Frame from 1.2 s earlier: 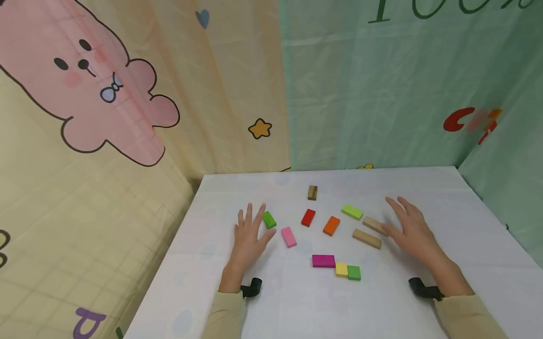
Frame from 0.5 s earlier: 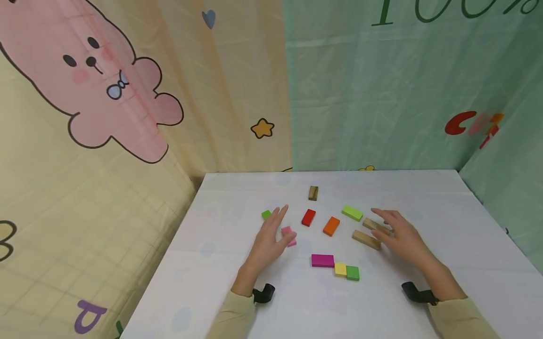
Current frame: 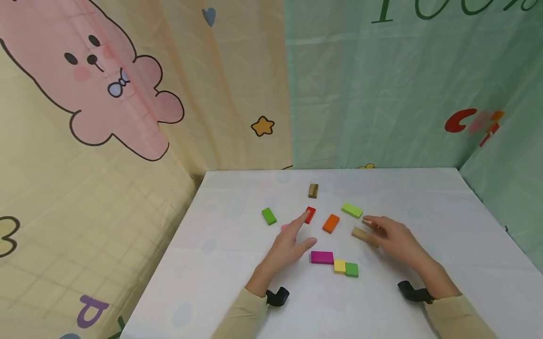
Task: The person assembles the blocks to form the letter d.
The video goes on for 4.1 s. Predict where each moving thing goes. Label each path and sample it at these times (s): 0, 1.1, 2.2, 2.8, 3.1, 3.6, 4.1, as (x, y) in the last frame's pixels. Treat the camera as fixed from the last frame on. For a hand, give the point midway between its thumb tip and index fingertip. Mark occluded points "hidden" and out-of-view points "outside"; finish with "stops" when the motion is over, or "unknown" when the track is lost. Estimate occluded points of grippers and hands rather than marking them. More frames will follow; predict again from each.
long light wooden block: (364, 235) (361, 242) (350, 242) stops
left hand: (311, 227) (346, 238) stops
right hand: (365, 228) (361, 242) (350, 245) (348, 243) (353, 241) (359, 228) (368, 217)

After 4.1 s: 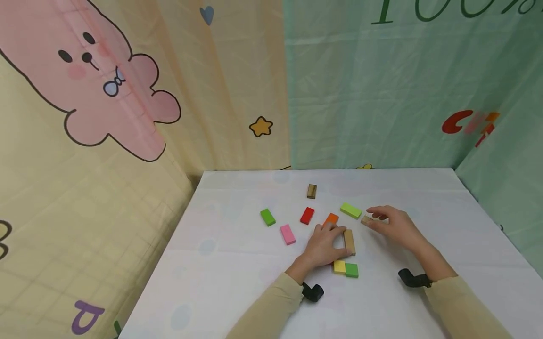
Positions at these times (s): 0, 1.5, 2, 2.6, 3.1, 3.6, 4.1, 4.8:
long light wooden block: (371, 223) (370, 224) (365, 224) (353, 219) (348, 218) stops
right hand: (367, 218) (365, 222) (360, 217) (351, 211) (347, 211) (345, 215) stops

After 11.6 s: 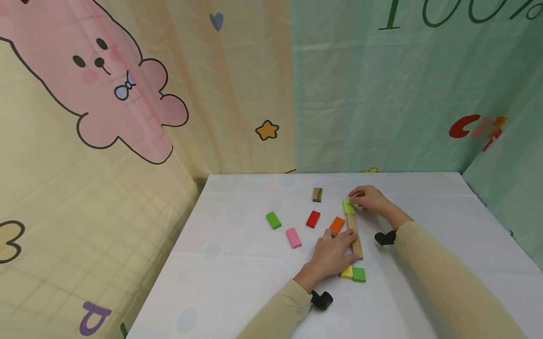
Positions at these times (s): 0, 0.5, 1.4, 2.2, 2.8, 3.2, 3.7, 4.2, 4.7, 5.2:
short dark striped wooden block: (317, 195) (317, 195) (317, 195) (314, 195) (314, 193) (316, 190) (323, 187) (335, 186) (344, 187) (347, 190)
right hand: (349, 198) (338, 188) (316, 192) (314, 196) (314, 190) (315, 188) (323, 184) (334, 183) (344, 184) (347, 187)

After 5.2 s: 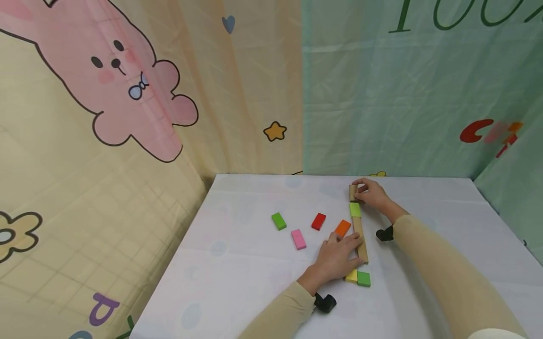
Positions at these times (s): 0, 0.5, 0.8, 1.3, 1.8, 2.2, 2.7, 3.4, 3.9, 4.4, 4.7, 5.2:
orange block: (342, 229) (342, 229) (342, 229) (342, 229) (342, 229) (342, 229) (342, 229) (342, 228) (342, 226) (343, 226) (342, 221) (339, 214)
left hand: (364, 252) (363, 252) (363, 252) (363, 252) (363, 251) (360, 243) (347, 229) (345, 228) (344, 228) (342, 228) (341, 224) (339, 215)
right hand: (353, 190) (353, 192) (353, 194) (353, 195) (353, 194) (357, 194) (361, 202) (360, 232) (358, 242) stops

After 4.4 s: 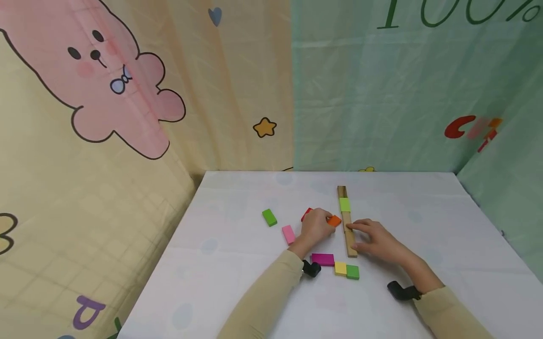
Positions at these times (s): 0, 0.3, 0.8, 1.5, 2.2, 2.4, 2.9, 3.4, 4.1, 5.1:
orange block: (333, 221) (332, 217) (329, 210) stops
left hand: (333, 224) (331, 220) (329, 211) (325, 207) (329, 207) (329, 207) (330, 208) (325, 206) (314, 209) (311, 216)

